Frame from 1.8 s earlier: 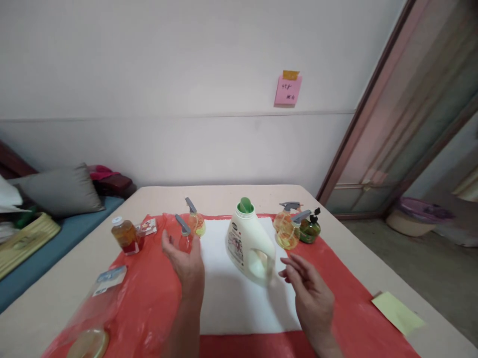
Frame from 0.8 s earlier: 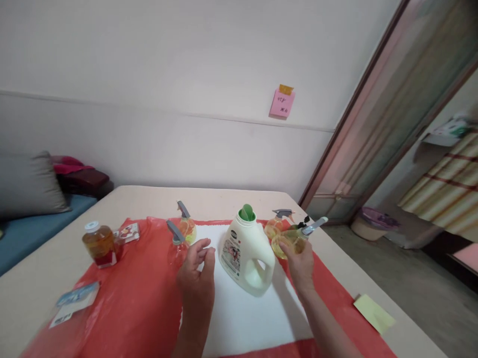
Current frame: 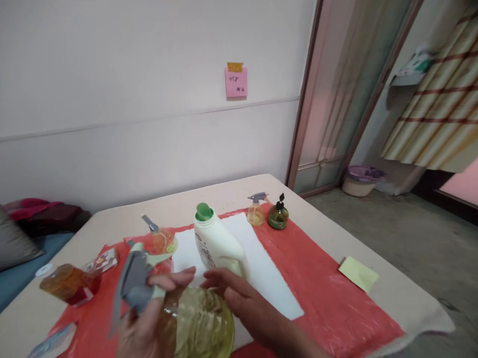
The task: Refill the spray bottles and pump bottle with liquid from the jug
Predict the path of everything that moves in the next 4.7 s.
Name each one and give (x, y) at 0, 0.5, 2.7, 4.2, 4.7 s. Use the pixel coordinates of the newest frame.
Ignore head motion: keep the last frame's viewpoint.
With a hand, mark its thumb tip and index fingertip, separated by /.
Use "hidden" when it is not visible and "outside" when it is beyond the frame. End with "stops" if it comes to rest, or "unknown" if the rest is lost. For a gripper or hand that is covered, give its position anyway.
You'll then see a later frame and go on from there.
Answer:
ribbed yellow spray bottle: (200, 322) (177, 334) (236, 225) (202, 194) (237, 223)
grey and mint spray head: (134, 278) (100, 302) (112, 285) (104, 289) (110, 286)

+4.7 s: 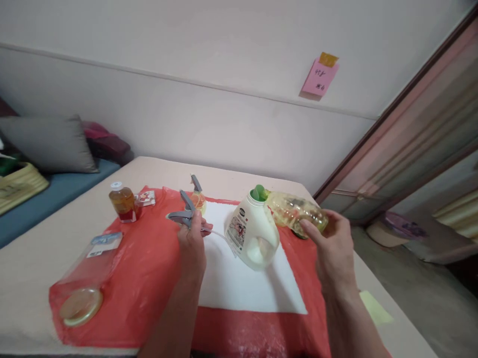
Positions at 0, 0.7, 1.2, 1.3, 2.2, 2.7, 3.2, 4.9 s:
ribbed yellow spray bottle: (297, 214) (268, 256) (253, 260) (253, 261) (244, 270) (239, 259) (239, 254) hidden
grey and mint spray head: (181, 217) (173, 228) (214, 226) (214, 227) (224, 224) (219, 225) (213, 224) hidden
left hand: (196, 211)/(202, 221) (168, 215)/(185, 224) (219, 219)/(236, 222) (219, 220)/(236, 222) (229, 226)/(237, 231) (220, 222)/(228, 227) (214, 220)/(223, 225) unknown
right hand: (302, 219)/(318, 210) (281, 263)/(286, 245) (260, 277)/(274, 254) (260, 277)/(275, 254) (268, 255)/(246, 266) (264, 257)/(242, 253) (256, 275)/(253, 243) (261, 261)/(252, 260)

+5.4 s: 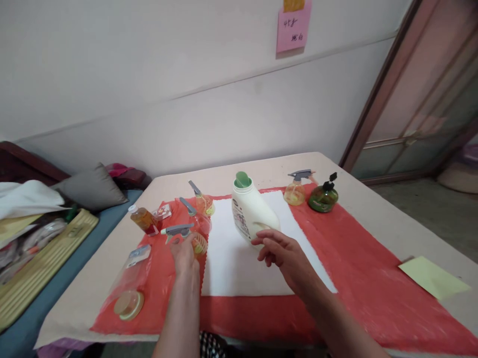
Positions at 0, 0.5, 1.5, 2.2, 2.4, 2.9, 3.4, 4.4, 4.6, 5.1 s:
smooth yellow spray bottle: (295, 194) (295, 194) hidden (266, 250) (243, 234) (251, 250) (241, 254) (237, 244) (248, 238) (279, 205)
grey and peach spray head: (301, 175) (301, 175) hidden (266, 198) (217, 187) (208, 220) (196, 219) (179, 222) (156, 230) (172, 227)
right hand: (263, 238)/(258, 236) (344, 203)/(343, 207) unknown

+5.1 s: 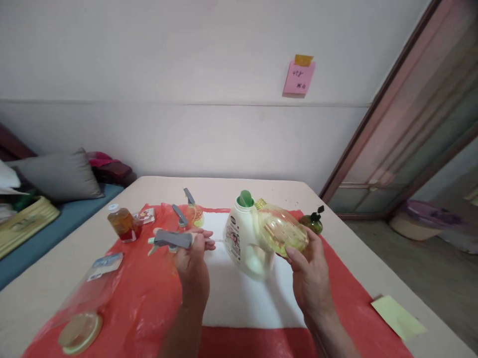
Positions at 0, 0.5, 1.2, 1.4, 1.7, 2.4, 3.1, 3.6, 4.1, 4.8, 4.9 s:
smooth yellow spray bottle: (282, 231) (268, 204) (256, 184) (252, 183) (257, 185) (286, 254) (273, 268) (275, 270) (260, 285) (247, 284) (243, 279)
grey and peach spray head: (176, 240) (178, 236) (176, 236) (174, 236) (174, 236) (168, 240) (219, 240) (223, 243) (221, 241) (211, 243) (206, 241)
left hand: (198, 232)/(201, 232) (200, 230)/(204, 232) (196, 229)/(202, 232) (194, 228)/(200, 232) (194, 227)/(200, 232) (180, 228)/(191, 230) (233, 238)/(239, 238) (242, 244)/(249, 239) (241, 249)/(247, 250) (229, 246)/(237, 248) (225, 244)/(232, 246)
right hand: (288, 243)/(299, 226) (268, 217)/(282, 186) (248, 184)/(259, 163) (246, 182)/(257, 163) (252, 187)/(265, 166) (309, 256)/(293, 243) (301, 278)/(284, 248) (293, 300)/(287, 252) (278, 271)/(249, 273) (266, 270)/(242, 284) (261, 274)/(239, 277)

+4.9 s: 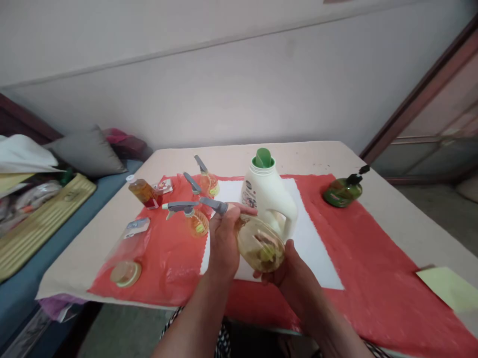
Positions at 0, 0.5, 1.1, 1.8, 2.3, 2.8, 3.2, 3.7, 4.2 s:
smooth yellow spray bottle: (259, 244) (261, 239) (254, 243) (257, 244) (249, 239) (231, 213) (225, 209) stops
grey and peach spray head: (215, 206) (220, 203) (214, 203) (220, 203) (221, 201) (221, 196) (215, 194) stops
left hand: (237, 209)/(246, 211) (237, 208)/(249, 205) (235, 208)/(241, 212) (235, 207)/(243, 212) (240, 206)/(240, 209) (235, 201)/(228, 198) (232, 212)/(221, 200) (236, 208)/(224, 207) (259, 211)/(256, 212)
right hand: (280, 239)/(256, 241) (259, 264)/(275, 227) (267, 248)/(261, 230) (277, 240)/(257, 236) (253, 255)/(261, 228) (270, 243)/(273, 224) (281, 238)/(281, 222) (312, 225)/(306, 222) (345, 195)/(363, 192)

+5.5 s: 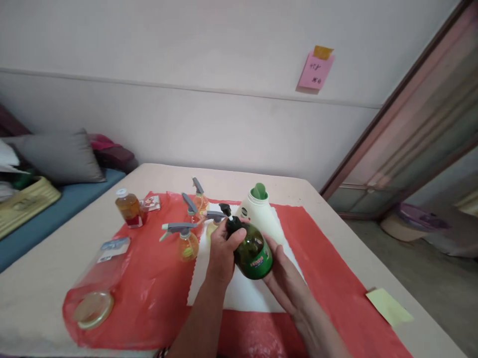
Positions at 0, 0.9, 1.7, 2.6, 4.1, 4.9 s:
dark green pump bottle: (252, 251) (245, 258) (250, 259) (293, 202) (289, 185) (274, 259)
black pump head: (229, 218) (217, 222) (193, 223) (175, 225) (170, 223) (196, 223)
left hand: (244, 230)/(245, 222) (236, 222)/(242, 228) (195, 210)/(210, 218) (182, 210)/(198, 214) (174, 211)/(190, 214) (195, 212)/(214, 219)
right hand: (277, 241)/(257, 232) (274, 253)/(246, 251) (258, 282)/(271, 248) (290, 213)/(309, 190) (284, 181)/(294, 163) (301, 265)/(290, 245)

